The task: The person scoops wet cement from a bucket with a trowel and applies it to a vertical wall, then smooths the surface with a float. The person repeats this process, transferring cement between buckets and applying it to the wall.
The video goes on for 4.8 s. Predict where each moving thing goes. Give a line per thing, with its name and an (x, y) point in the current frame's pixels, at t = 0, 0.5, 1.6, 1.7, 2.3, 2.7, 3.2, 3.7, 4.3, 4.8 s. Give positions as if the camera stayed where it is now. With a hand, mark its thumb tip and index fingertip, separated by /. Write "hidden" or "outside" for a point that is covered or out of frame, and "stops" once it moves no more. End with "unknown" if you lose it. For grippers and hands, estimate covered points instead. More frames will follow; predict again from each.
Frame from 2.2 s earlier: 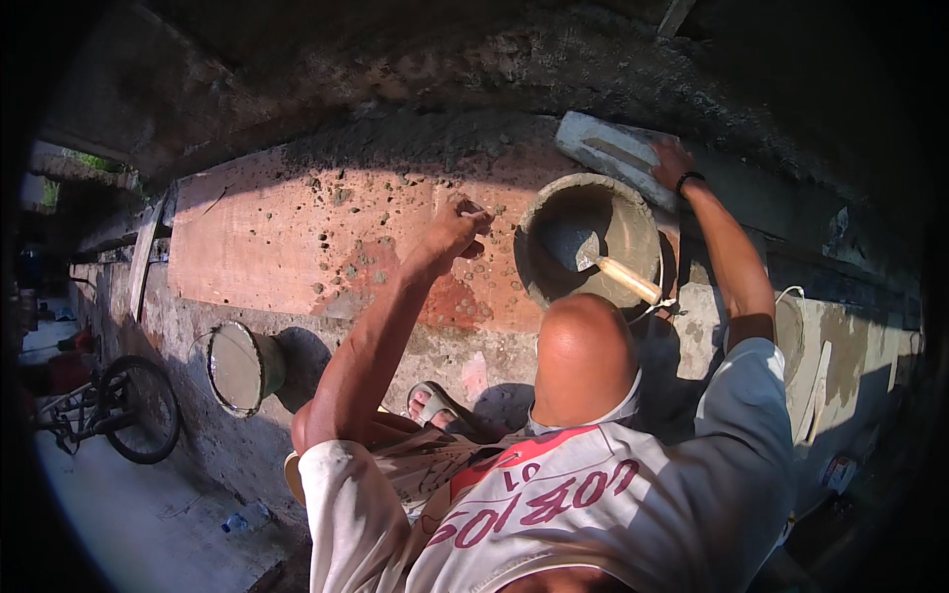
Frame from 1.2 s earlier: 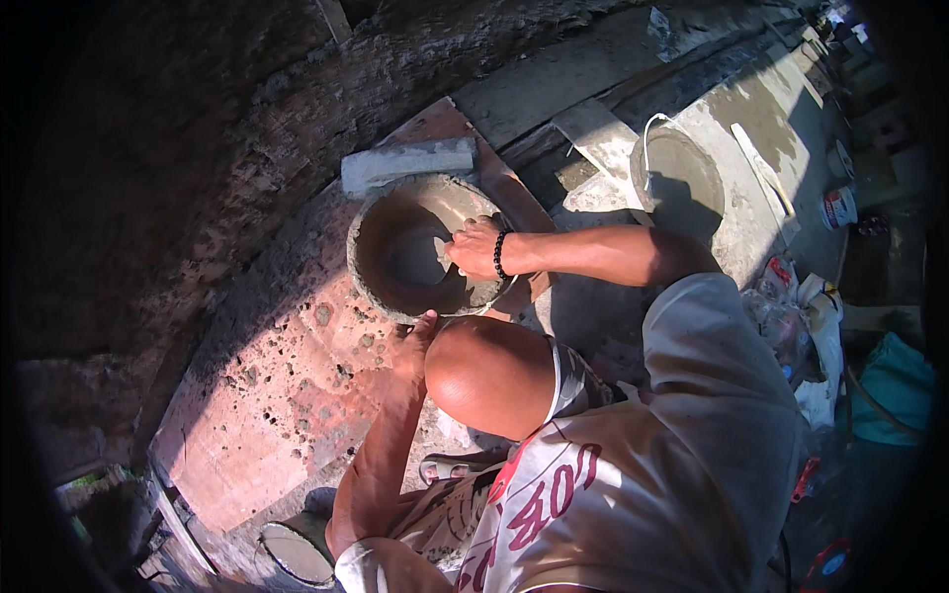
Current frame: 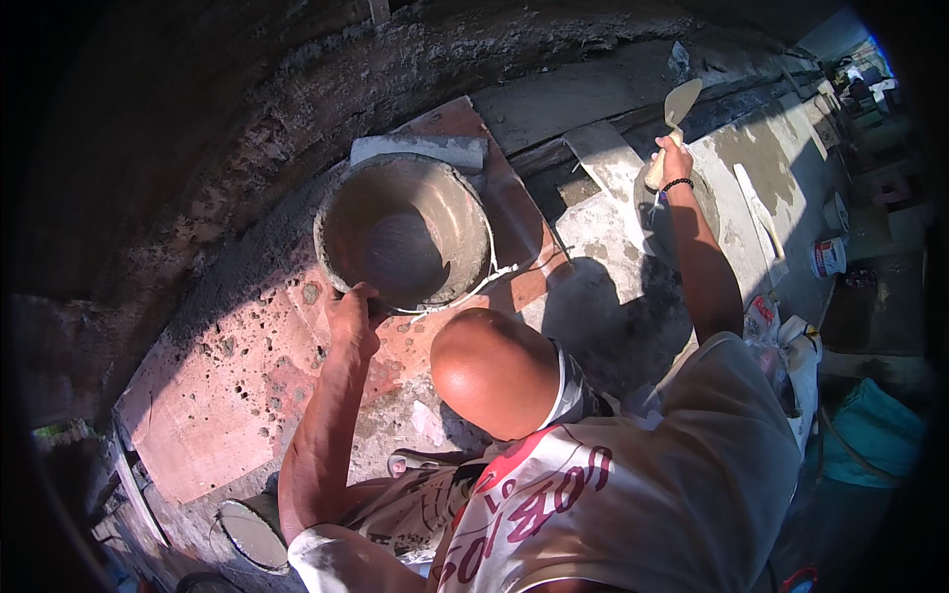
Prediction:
large cement-crusted bucket with white rope handle: (403, 234) (196, 316) outside outside outside outside (425, 565) (424, 524) stops
pointed trowel with wooden handle: (675, 127) (746, 151) (169, 375) (173, 396) (238, 469) (254, 427) (246, 444) (269, 439) (302, 426) (312, 437)
smaller bucket of wet cement with wire handle: (670, 212) (656, 244) (238, 489) (243, 496) (309, 504) (319, 475) stops
left hand: (372, 291)/(359, 274) (187, 367)/(178, 364) outside outside outside outside outside (451, 547)/(438, 553) (451, 527)/(438, 539) (457, 529)/(443, 538)
right hand: (658, 136)/(661, 137) (729, 147)/(726, 145) (190, 380)/(189, 375) (195, 402)/(195, 398) (254, 471)/(258, 468) (276, 419)/(280, 416) (263, 409)/(250, 406) (266, 417)/(266, 412) (295, 420)/(293, 417) (319, 430)/(313, 420)

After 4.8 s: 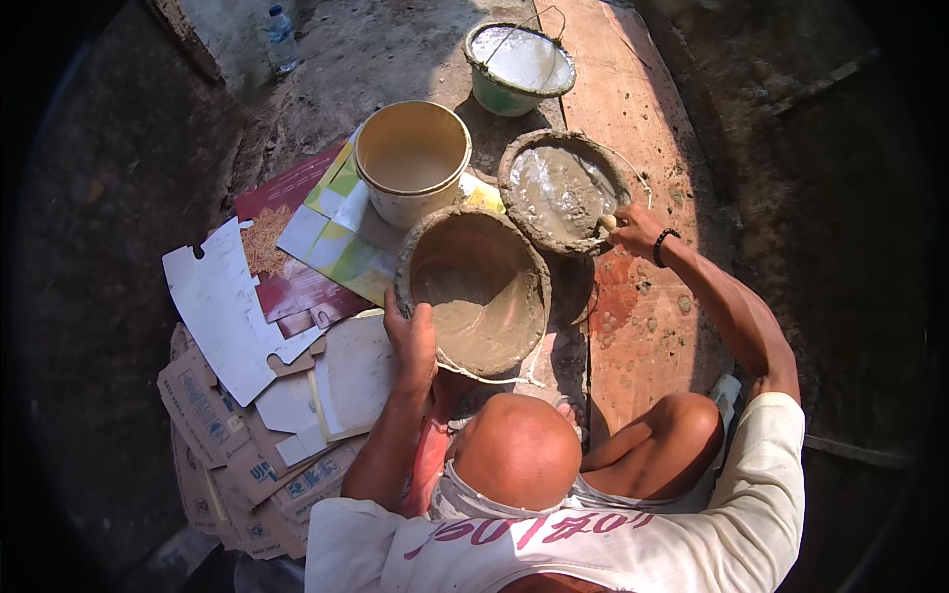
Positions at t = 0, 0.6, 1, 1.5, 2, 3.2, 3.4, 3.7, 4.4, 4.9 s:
pointed trowel with wooden handle: (603, 222) (598, 227) (591, 220) (599, 220) (617, 219) (608, 197) (609, 191) (599, 215) (589, 220) (613, 216)
left hand: (425, 309)/(412, 278) (436, 308)/(414, 276) (432, 303)/(414, 273) (432, 303)/(410, 270) (429, 292)/(408, 258) stops
right hand: (610, 239)/(615, 236) (602, 244)/(608, 247) (599, 236)/(601, 235) (611, 237)/(610, 232) (639, 245)/(630, 224) (629, 193)/(627, 187) (628, 198)/(627, 190) (605, 225)/(610, 220) (598, 230)/(603, 236) (631, 241)/(620, 228)

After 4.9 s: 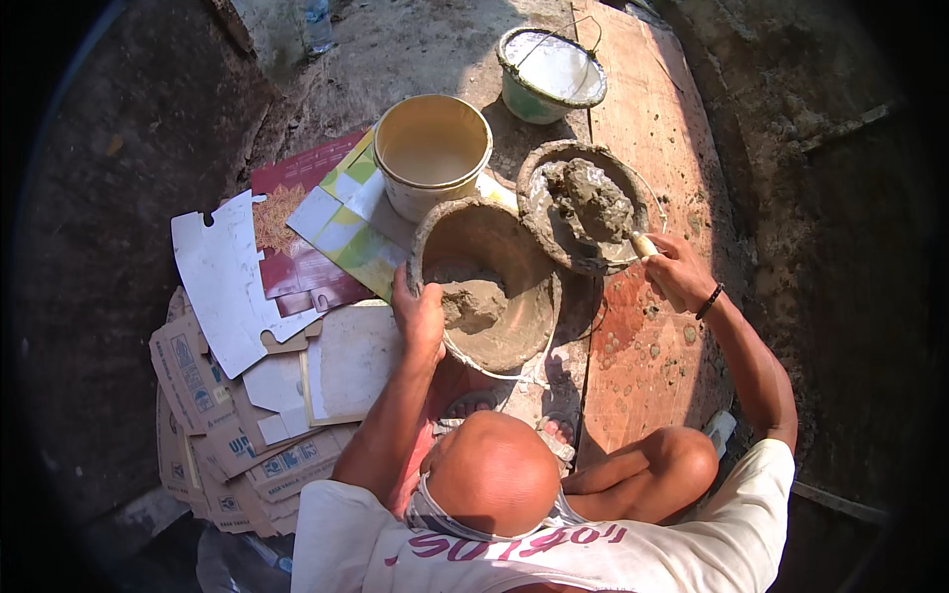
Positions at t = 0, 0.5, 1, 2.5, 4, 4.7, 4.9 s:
pointed trowel with wooden handle: (630, 234) (537, 269) (602, 164) (623, 205) (587, 240) (595, 242) (605, 242)
right hand: (646, 262)/(636, 248) (590, 308)/(567, 278) (626, 162)/(629, 161) (641, 236)/(651, 234) (595, 259)/(592, 255) (608, 262)/(600, 256) (613, 263)/(605, 255)

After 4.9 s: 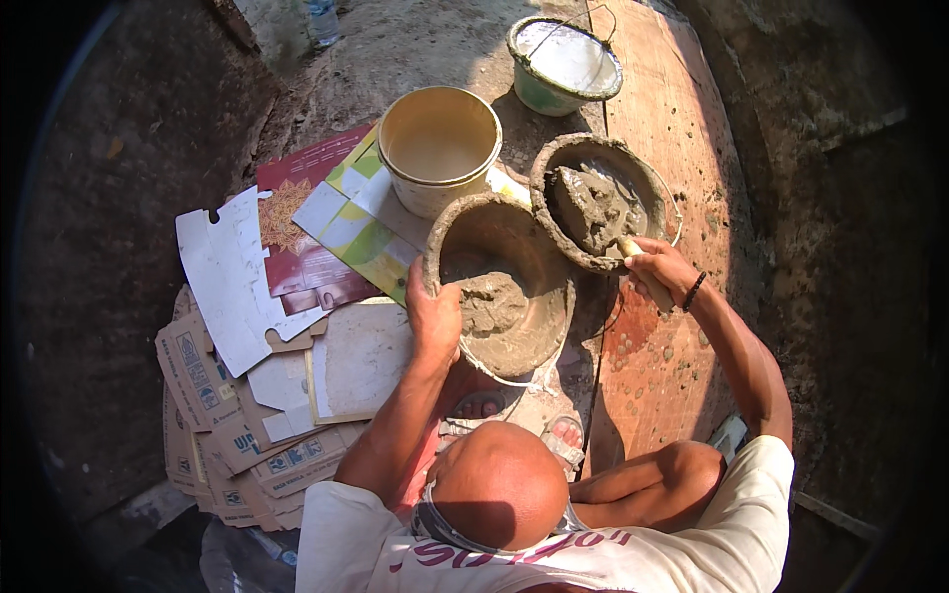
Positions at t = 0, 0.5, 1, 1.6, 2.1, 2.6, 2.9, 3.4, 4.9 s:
large cement-crusted bucket with white rope handle: (500, 285) (497, 285) (490, 288) (485, 302) stops
pointed trowel with wooden handle: (620, 240) (640, 245) (544, 296) (571, 239) (603, 251) (640, 247) (634, 250) (657, 233) (631, 219)
small cement-covered stick: hidden hidden hidden (478, 287) (485, 293) (492, 299) (495, 261) (528, 267) hidden
left hand: (452, 288)/(440, 254) (446, 283)/(439, 250) (433, 281)/(424, 254) (470, 311)/(474, 291) (526, 325)/(522, 321) (494, 265)/(492, 253) (488, 231)/(487, 221) (515, 243)/(515, 231) (388, 303)/(362, 272)
right hand: (628, 263)/(620, 254) (659, 284)/(645, 259) (579, 321)/(563, 291) (626, 306)/(606, 262) (639, 319)/(632, 274) (673, 314)/(667, 270) (671, 320)/(664, 277) (598, 275)/(590, 241) (634, 241)/(642, 223)

